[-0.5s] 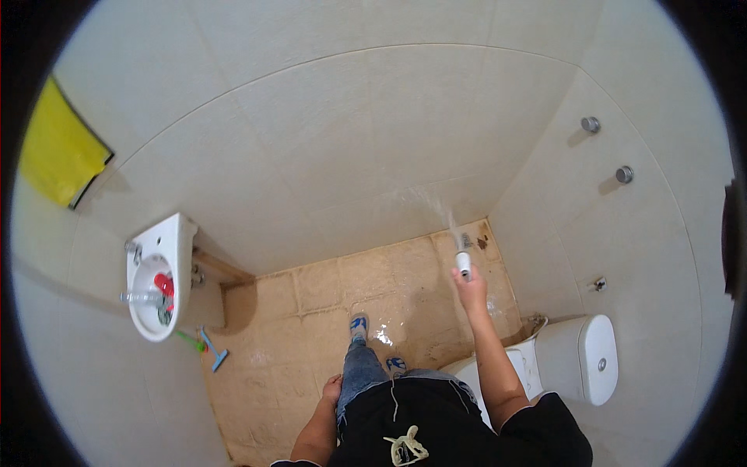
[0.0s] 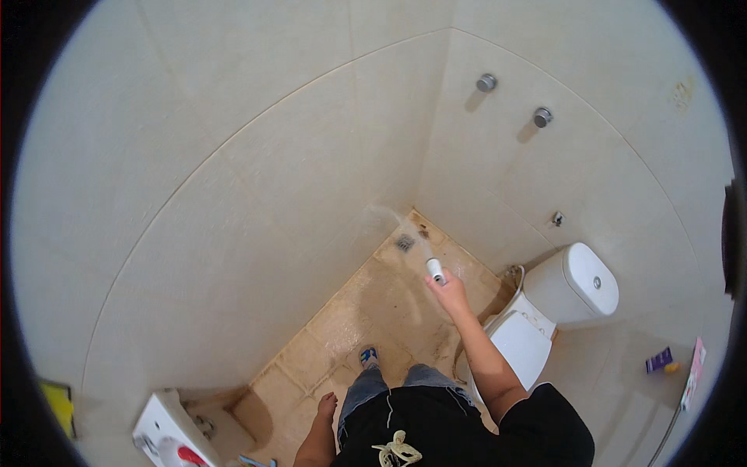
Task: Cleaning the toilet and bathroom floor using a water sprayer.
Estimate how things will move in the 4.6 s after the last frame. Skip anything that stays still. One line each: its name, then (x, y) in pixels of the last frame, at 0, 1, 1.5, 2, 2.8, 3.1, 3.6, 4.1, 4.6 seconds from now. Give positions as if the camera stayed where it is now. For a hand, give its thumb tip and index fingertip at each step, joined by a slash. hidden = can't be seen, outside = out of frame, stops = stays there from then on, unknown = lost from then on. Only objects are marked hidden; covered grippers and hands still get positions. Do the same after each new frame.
white handheld bidet sprayer with hose: (435, 271) (514, 254) (550, 285) (545, 390) (543, 462) outside (527, 417) (513, 420) (548, 397)
left hand: (335, 396)/(333, 393) (356, 298)/(354, 296) (390, 244)/(389, 247) (438, 214)/(437, 214) (489, 257)/(487, 258) (499, 279)/(498, 282) (517, 287)/(515, 291) (516, 304)/(513, 306) (499, 317)/(496, 338)
right hand: (425, 281)/(436, 282) (507, 252)/(511, 262) (545, 278)/(541, 291) (554, 381)/(537, 382) (549, 459)/(536, 461) outside (530, 418)/(520, 414) (522, 415)/(515, 405) (554, 395)/(543, 386)

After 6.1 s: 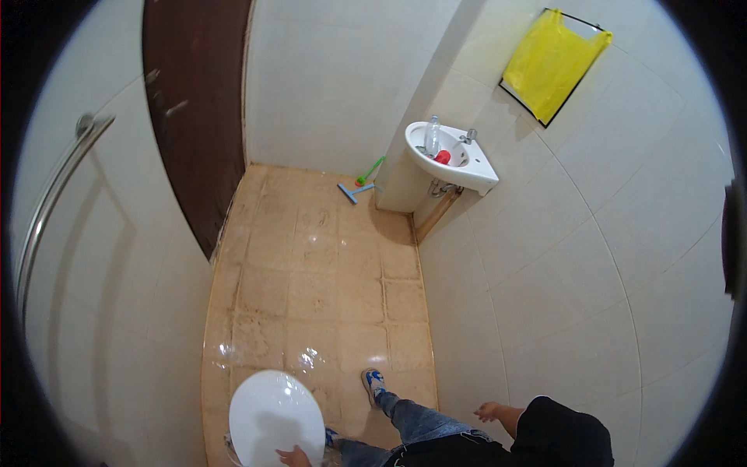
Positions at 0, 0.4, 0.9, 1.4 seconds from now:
left hand: (292, 450)/(273, 453) (322, 399)/(318, 398) (339, 290)/(334, 285) (315, 232)/(313, 238)
right hand: (471, 413)/(477, 417) (438, 353)/(442, 359) (372, 291)/(375, 293) (360, 215)/(362, 216)

